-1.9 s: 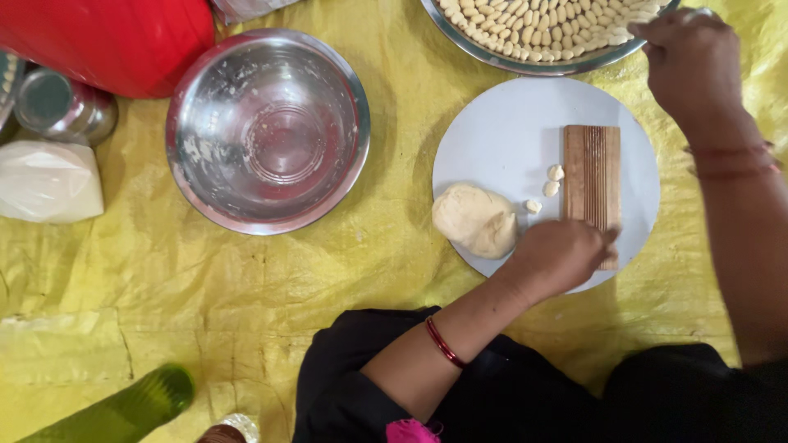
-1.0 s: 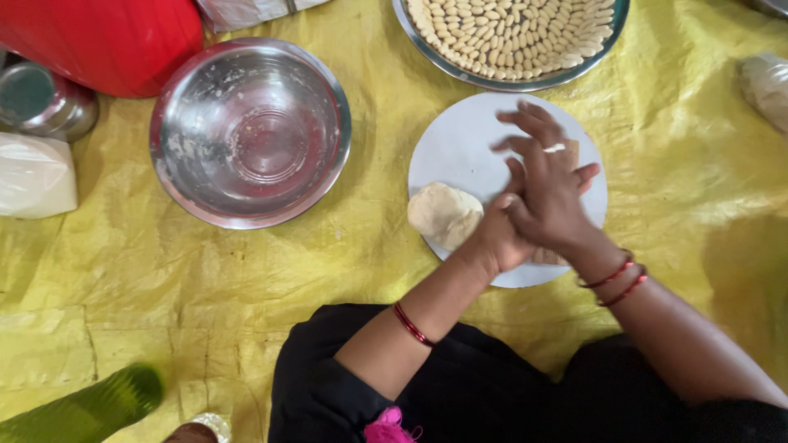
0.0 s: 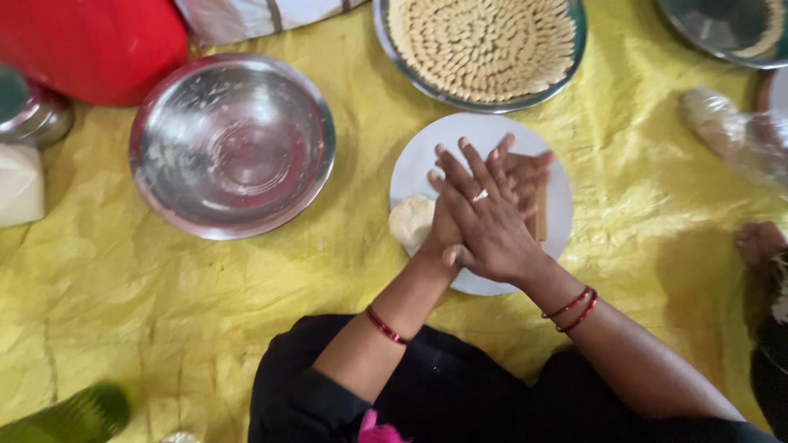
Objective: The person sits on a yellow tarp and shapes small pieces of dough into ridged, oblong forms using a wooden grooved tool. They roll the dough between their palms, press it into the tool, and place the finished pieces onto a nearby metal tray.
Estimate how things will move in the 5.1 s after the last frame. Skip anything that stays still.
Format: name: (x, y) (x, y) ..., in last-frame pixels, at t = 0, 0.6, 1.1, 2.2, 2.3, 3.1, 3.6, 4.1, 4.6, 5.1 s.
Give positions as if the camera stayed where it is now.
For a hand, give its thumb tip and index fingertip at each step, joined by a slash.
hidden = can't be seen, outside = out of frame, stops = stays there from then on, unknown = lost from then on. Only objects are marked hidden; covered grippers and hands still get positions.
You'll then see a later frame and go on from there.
small dough piece: hidden (485, 231) (542, 165) (535, 162) (535, 161) (537, 81) hidden hidden hidden hidden
round metal tray filled with shaped dough: (479, 32) (479, 32) (479, 32) (479, 32) (479, 32) (479, 32) (479, 32) (490, 34) (502, 31) (499, 43)
left hand: (467, 170)/(512, 143) (450, 159)/(532, 158) (479, 144)/(498, 142) (529, 279)/(523, 255) (527, 276)/(527, 248) (537, 280)/(528, 242) (535, 279)/(528, 249) (532, 277)/(525, 260) (534, 278)/(528, 252) (538, 284)/(526, 274)
right hand: (428, 254)/(425, 174) (531, 198)/(506, 135) (535, 173)/(539, 160) (534, 166)/(544, 147) (533, 174)/(543, 155) (541, 83)/(545, 80) (507, 77)/(522, 66) (441, 82)/(443, 86) (510, 99)/(503, 100) (563, 103)/(543, 105)

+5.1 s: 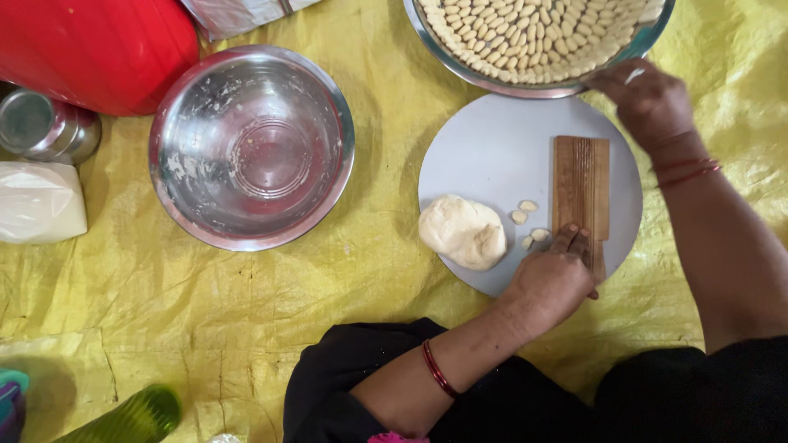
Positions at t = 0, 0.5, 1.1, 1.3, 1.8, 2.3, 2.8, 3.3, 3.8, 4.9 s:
small dough piece: (527, 206) (527, 206) (543, 324) hidden hidden hidden hidden (548, 431) (701, 256) (615, 199)
round metal tray filled with shaped dough: (539, 12) outside stops
left hand: (588, 298)/(574, 284) (578, 287)/(589, 282) (462, 262)/(519, 237) (553, 310)/(601, 269) outside/(682, 373) outside (556, 352)/(646, 364) (457, 374)/(543, 320) (631, 347)/(629, 312) (646, 348)/(621, 276)
right hand: (620, 81)/(594, 85) (597, 158)/(592, 138) (561, 324)/(559, 300) outside/(582, 384) outside outside outside outside (706, 266)/(697, 253) (619, 186)/(643, 160)

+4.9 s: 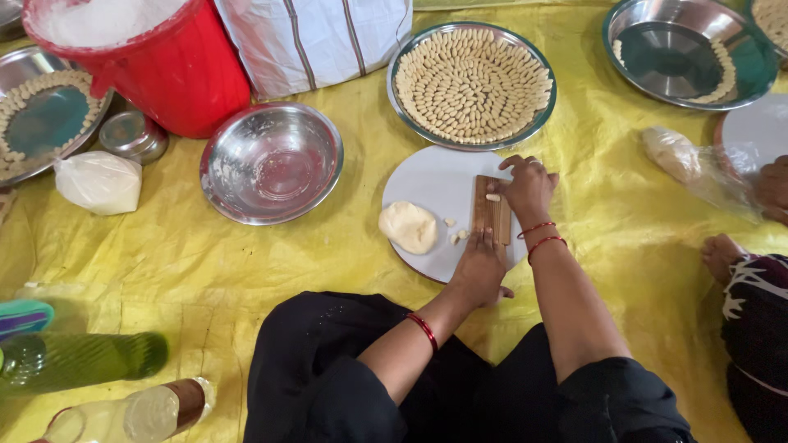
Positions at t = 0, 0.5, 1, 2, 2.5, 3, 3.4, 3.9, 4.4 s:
small dough piece: (492, 197) (492, 173) (536, 92) hidden hidden hidden hidden hidden hidden
left hand: (510, 295)/(491, 241) (431, 198)/(441, 184) (402, 147)/(405, 128) (409, 155)/(410, 135) (390, 145)/(408, 138) (384, 151)/(430, 134) (384, 159)/(430, 142) (396, 160)/(441, 155) (391, 160)/(438, 150)
right hand: (492, 186)/(503, 168) (495, 179)/(495, 174) (537, 94)/(543, 88) (446, 204)/(437, 193) (425, 192)/(428, 186) (370, 194)/(381, 137) (374, 188)/(392, 118) (343, 207)/(354, 131) (351, 216)/(366, 150)

